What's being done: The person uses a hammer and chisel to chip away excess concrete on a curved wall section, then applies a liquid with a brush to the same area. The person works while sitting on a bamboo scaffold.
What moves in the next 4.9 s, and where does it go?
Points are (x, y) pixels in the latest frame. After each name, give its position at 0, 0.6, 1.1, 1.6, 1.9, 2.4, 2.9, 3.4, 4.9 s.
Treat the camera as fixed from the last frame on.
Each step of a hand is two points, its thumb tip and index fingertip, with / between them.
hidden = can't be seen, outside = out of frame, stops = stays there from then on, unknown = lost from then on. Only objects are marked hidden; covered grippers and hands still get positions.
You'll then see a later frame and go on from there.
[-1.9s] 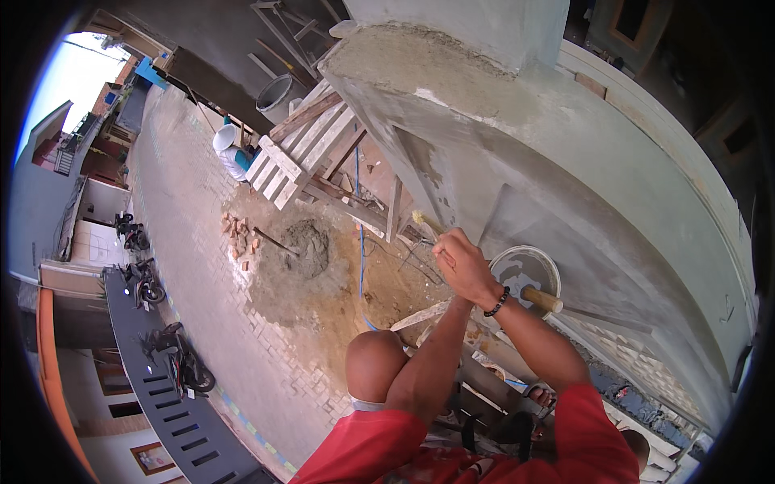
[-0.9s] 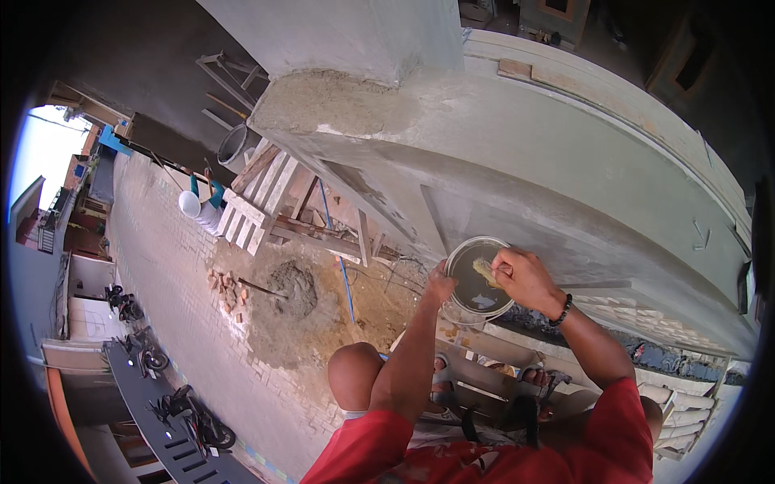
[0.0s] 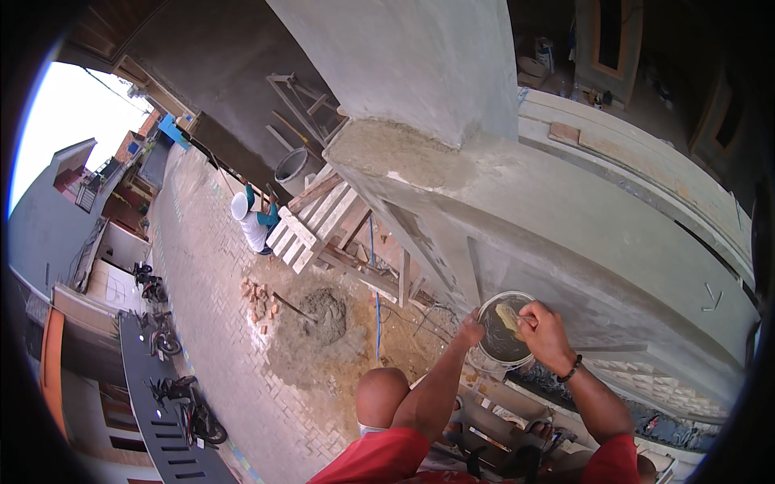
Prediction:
white and blue bucket: (507, 330) (510, 328) (509, 327) (509, 327) (509, 327) (509, 332) (514, 338) (509, 341) (609, 418)
left hand: (478, 326)/(484, 312) (475, 322)/(480, 307) (483, 323)/(484, 316) (468, 296)/(493, 311) (441, 275)/(436, 276) (371, 345)/(356, 319) (387, 329)/(376, 304) (585, 227)/(562, 170) (574, 224)/(553, 181)
right hand: (523, 320)/(526, 315) (515, 325)/(516, 320) (480, 369)/(483, 358) (479, 349)/(485, 346) (498, 334)/(502, 335) (503, 345)/(505, 344) (509, 351)/(511, 350) (505, 348)/(508, 351) (641, 445)/(641, 445)

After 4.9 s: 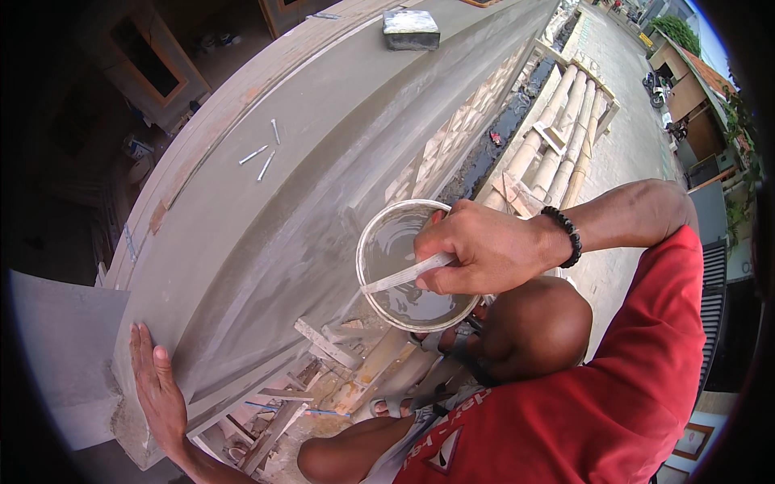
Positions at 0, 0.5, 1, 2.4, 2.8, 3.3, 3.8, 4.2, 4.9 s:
white and blue bucket: (418, 266) (503, 166) (566, 143) (575, 173) stops
wooden-handled brush: hidden (541, 158) (586, 148) (592, 180) (592, 173) stops
bent metal rod clamps: hidden hidden (516, 192) (516, 192) (516, 192) (516, 192) (516, 192) (525, 193) (532, 151)
left hand: (158, 345)/(140, 328) (156, 351)/(137, 331) (157, 354)/(139, 335) (152, 365)/(132, 338) (151, 368)/(130, 341) (156, 364)/(138, 331) (148, 377)/(132, 348) (149, 375)/(132, 344) (193, 373)/(139, 321)
right hand: (430, 281)/(438, 269) (548, 95)/(554, 115) (600, 99)/(602, 105) (617, 149)/(611, 154) (609, 134)/(614, 138) (552, 216)/(547, 208) (548, 218)/(542, 211) (549, 213)/(549, 212) (552, 190)/(549, 185)

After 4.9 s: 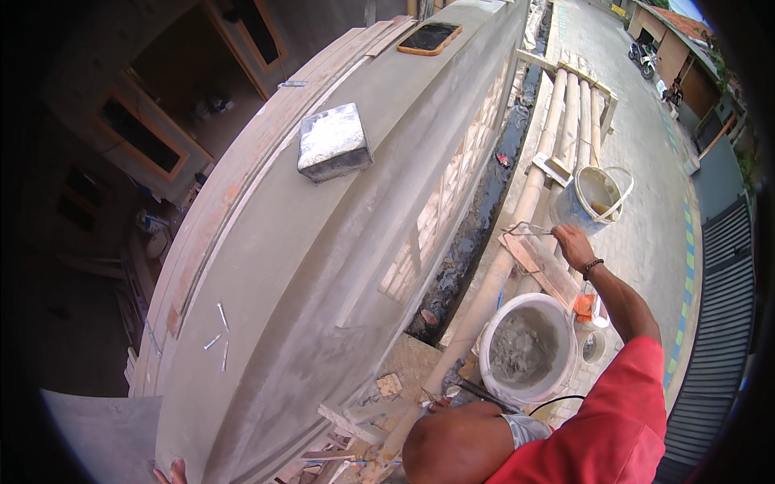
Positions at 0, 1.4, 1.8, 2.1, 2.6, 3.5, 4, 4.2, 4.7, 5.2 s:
short wooden plank: (540, 265) (540, 265) (540, 265) (526, 257) (530, 253) (430, 363) (481, 389) (478, 389) (463, 375) (422, 366)
bent metal rod clamps: (524, 231) (433, 371) (421, 368) (405, 357) (410, 347) (427, 354) (441, 360) (441, 364) (476, 250) (539, 249)
left hand: outside/(170, 468) (424, 392)/(417, 386) (397, 396)/(390, 393) (386, 387)/(380, 385) (400, 375)/(393, 373) (382, 380)/(392, 373) (426, 411)/(425, 398) (420, 415)/(421, 400) (390, 415)/(386, 367) (346, 408)/(345, 383)
right hand: (560, 239)/(556, 234) (485, 347)/(470, 339) (537, 261)/(533, 236) (538, 297)/(535, 261) (545, 284)/(544, 251) (500, 366)/(460, 343) (457, 344)/(428, 336) (461, 335)/(453, 331) (513, 243)/(522, 239) (563, 253)/(559, 256)

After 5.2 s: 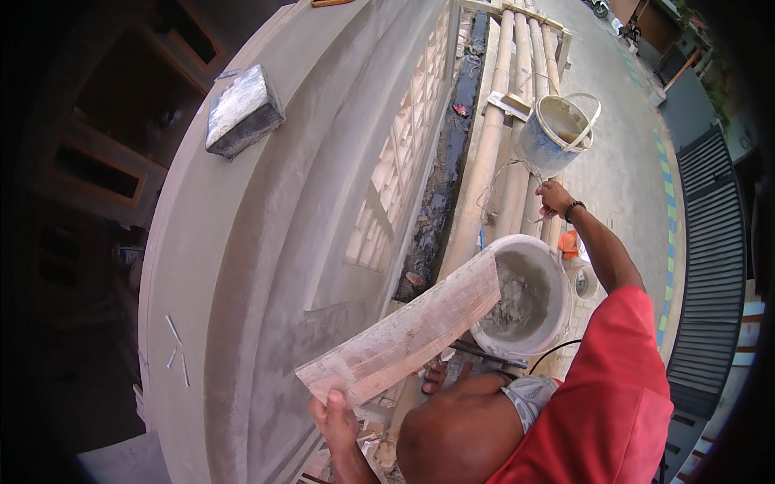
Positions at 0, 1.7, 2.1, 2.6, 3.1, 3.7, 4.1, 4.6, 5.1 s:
short wooden plank: (406, 335) (371, 439) (354, 471) (355, 462) (381, 441) (388, 431) (389, 440) (391, 447) (394, 444)
left hand: (332, 396)/(329, 368) (349, 475)/(353, 459) outside outside (355, 467)/(330, 459) (379, 443)/(378, 436) (380, 443)/(380, 435) (379, 437)/(383, 430) (383, 432)/(386, 429)
right hand: (540, 191)/(536, 194) (433, 377)/(409, 374) (396, 406)/(390, 392) (387, 386)/(385, 381) (394, 361)/(394, 357) (389, 375)/(385, 370) (387, 397)/(385, 385) (388, 410)/(389, 400) (397, 399)/(403, 393)

